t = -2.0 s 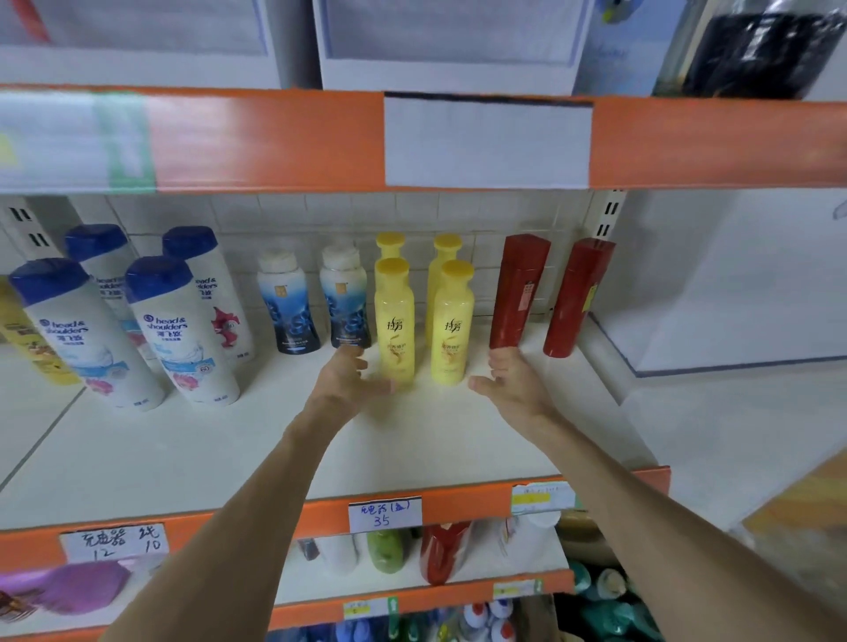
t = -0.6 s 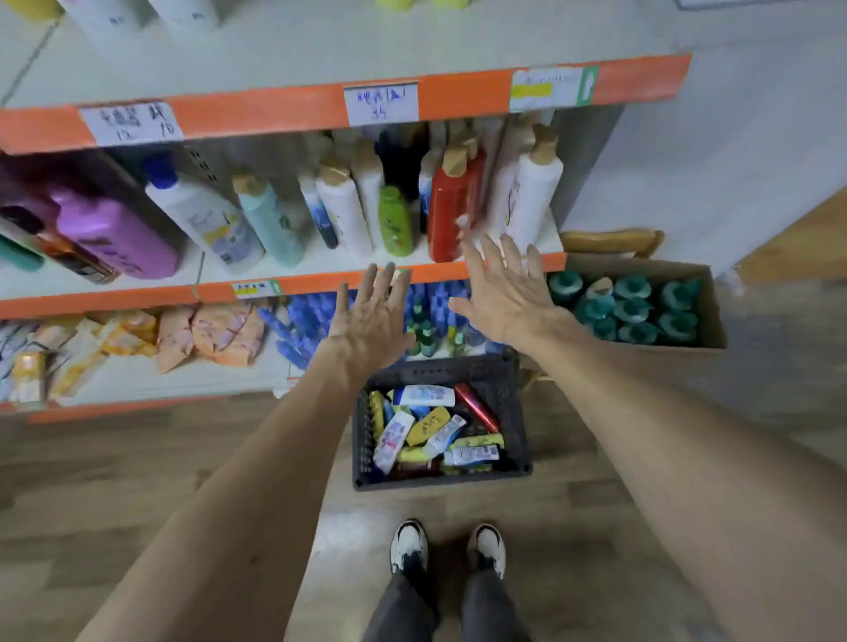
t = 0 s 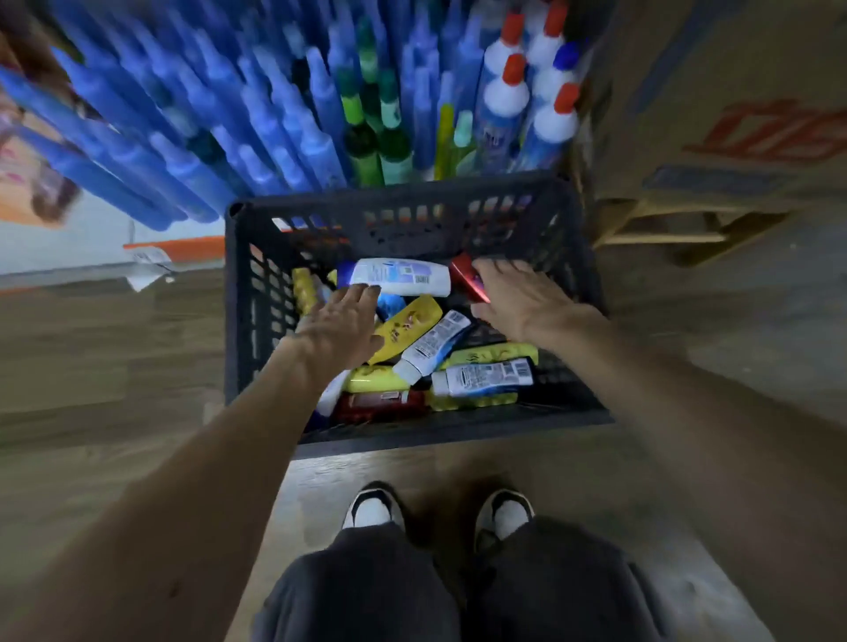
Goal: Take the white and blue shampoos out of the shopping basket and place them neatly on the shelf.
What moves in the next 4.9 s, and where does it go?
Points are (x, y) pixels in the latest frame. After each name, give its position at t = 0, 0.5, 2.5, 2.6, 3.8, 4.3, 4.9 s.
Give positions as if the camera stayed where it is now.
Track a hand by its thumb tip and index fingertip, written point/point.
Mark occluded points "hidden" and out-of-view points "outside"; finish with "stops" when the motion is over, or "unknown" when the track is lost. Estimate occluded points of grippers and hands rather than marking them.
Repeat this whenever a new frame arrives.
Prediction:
white Head & Shoulders bottle with pink label: (332, 393) (332, 393) hidden (317, 320) hidden hidden hidden
small blue shampoo bottle with white cap: (433, 347) (433, 347) (435, 316) (438, 294) hidden hidden hidden
left hand: (384, 332)/(375, 279) (387, 314)/(383, 287) unknown
right hand: (471, 303)/(478, 262) (478, 317)/(477, 296) (475, 334)/(461, 295) (483, 322)/(470, 268) unknown

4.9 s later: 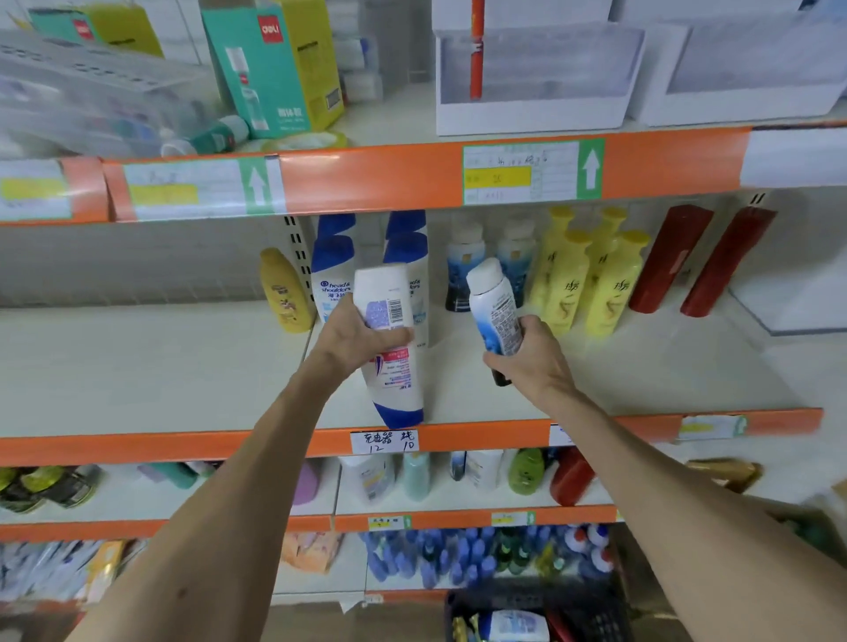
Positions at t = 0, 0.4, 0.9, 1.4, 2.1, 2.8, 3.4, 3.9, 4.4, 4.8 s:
white Head & Shoulders bottle with pink label: (389, 347) (398, 334) (387, 339) (392, 337) (390, 339) (392, 342) (390, 343) (418, 341) (396, 326) (401, 332)
small blue shampoo bottle with white cap: (496, 319) (486, 315) (484, 312) (483, 312) (472, 312) (467, 294) stops
left hand: (417, 338)/(391, 310) (424, 339)/(391, 301) (426, 391)/(409, 362) (423, 392)/(404, 361) (422, 392)/(402, 360) (420, 392)/(403, 362) (423, 391)/(405, 363) (397, 385)/(384, 355) (412, 300)/(387, 265) (416, 309)/(391, 280)
right hand: (482, 357)/(508, 331) (462, 345)/(496, 332) (457, 340)/(496, 328) (462, 358)/(475, 334) (449, 361)/(473, 331) (450, 343)/(463, 319) (461, 352)/(469, 321) (522, 334)/(546, 314) (535, 336)/(560, 317) (525, 340)/(546, 324)

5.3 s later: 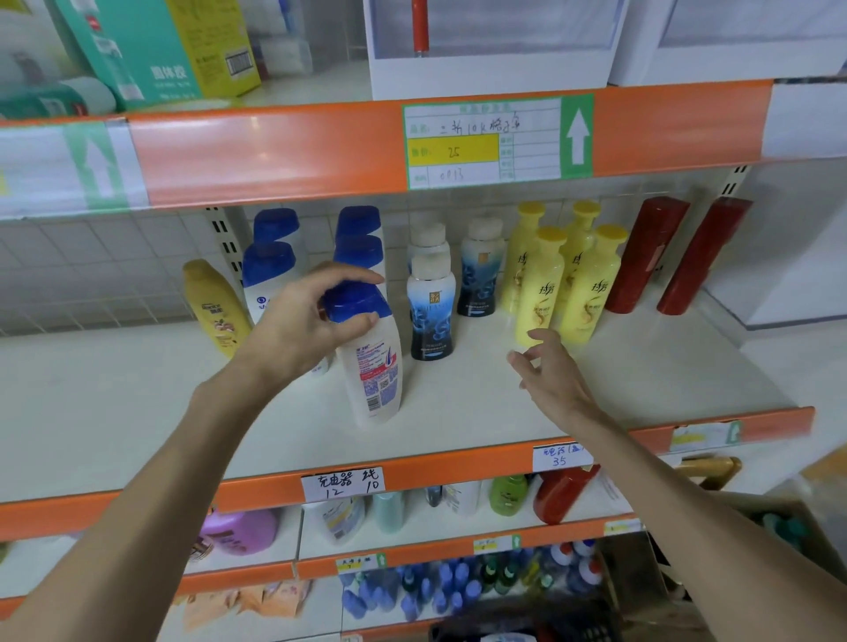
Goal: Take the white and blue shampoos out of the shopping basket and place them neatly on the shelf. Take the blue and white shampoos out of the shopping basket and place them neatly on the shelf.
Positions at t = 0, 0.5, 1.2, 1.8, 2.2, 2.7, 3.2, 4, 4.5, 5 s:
left hand: (372, 317)/(379, 280) (366, 336)/(397, 282) (383, 332)/(368, 280) (387, 331)/(377, 277) (456, 320)/(456, 275) (631, 576)/(604, 492) outside/(552, 624) outside outside outside
right hand: (510, 351)/(526, 333) (461, 355)/(470, 316) (486, 384)/(503, 341) (486, 393)/(507, 352) (510, 390)/(525, 340) (717, 515)/(700, 435) (679, 637)/(651, 584) outside outside outside

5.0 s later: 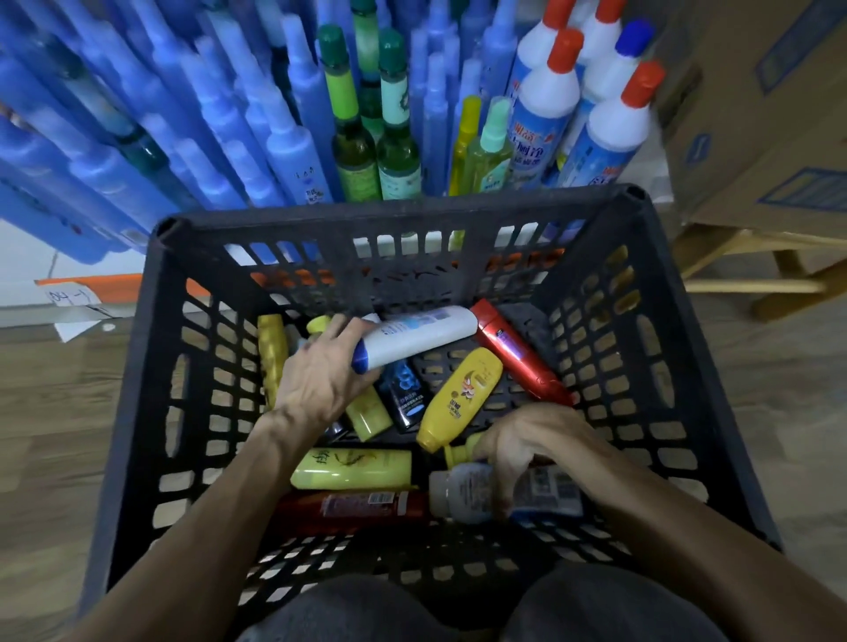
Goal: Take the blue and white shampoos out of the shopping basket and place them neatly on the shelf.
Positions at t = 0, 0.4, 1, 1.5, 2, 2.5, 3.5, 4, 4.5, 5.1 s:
white Head & Shoulders bottle with blue label: (413, 336) (384, 298) hidden hidden hidden hidden hidden hidden hidden hidden
small blue shampoo bottle with white cap: (506, 492) outside hidden hidden hidden hidden hidden hidden hidden hidden
left hand: (384, 366)/(374, 325) (401, 294)/(328, 245) unknown
right hand: (489, 493)/(475, 452) (578, 418)/(593, 357) unknown

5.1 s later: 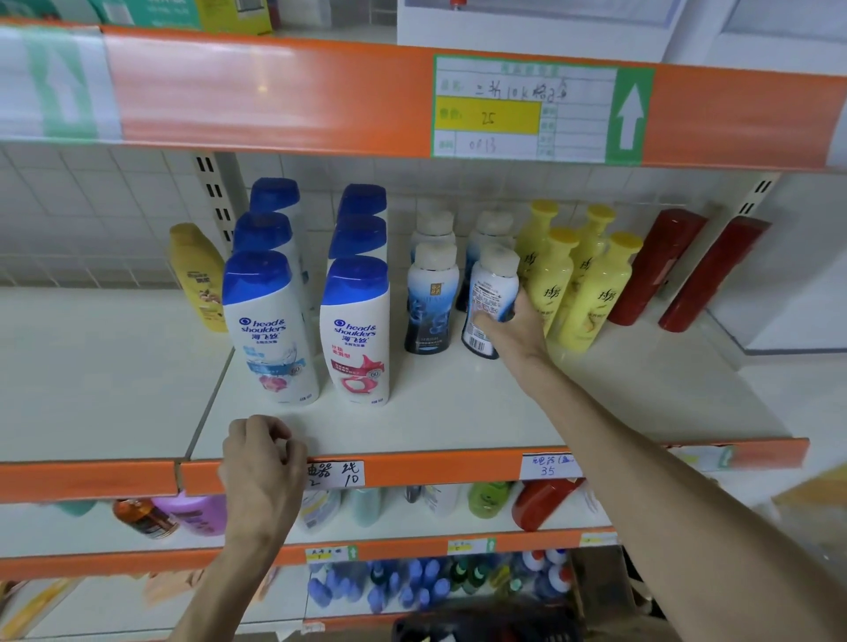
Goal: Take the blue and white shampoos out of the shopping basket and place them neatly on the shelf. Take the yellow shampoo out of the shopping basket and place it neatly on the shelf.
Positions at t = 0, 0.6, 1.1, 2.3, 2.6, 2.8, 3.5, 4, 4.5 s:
left hand: (286, 442)/(284, 438) (288, 442)/(285, 438) (290, 442)/(286, 441) (301, 440)/(299, 434) (358, 445)/(366, 426) (378, 456)/(367, 419) (515, 514)/(484, 448) outside/(600, 622) outside
right hand: (472, 317)/(489, 291) (454, 322)/(493, 295) (461, 335)/(500, 308) (462, 326)/(505, 318) (458, 332)/(502, 322) (477, 353)/(515, 343) (618, 519)/(610, 475) outside/(723, 639) outside

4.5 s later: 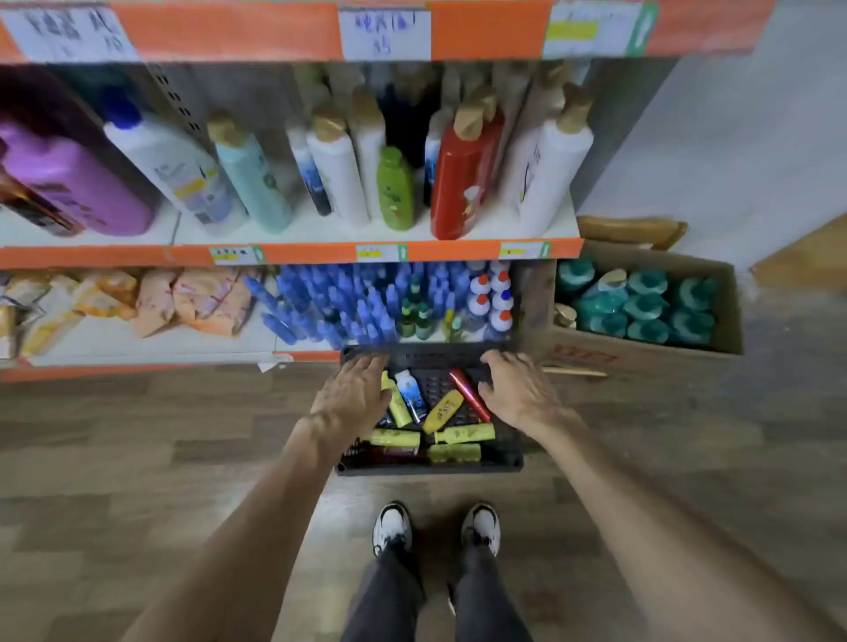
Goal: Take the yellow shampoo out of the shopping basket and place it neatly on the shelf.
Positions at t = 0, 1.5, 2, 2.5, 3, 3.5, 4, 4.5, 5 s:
pale yellow Lux shampoo bottle: (393, 438) (393, 438) (400, 433) (408, 426) (430, 366) (474, 52) hidden outside outside
pale yellow Lux shampoo bottle: (466, 433) (466, 433) (461, 428) (455, 422) (469, 352) (633, 82) outside outside outside
left hand: (388, 384)/(384, 352) (377, 443)/(383, 426) unknown
right hand: (479, 379)/(482, 360) (460, 441)/(458, 427) unknown

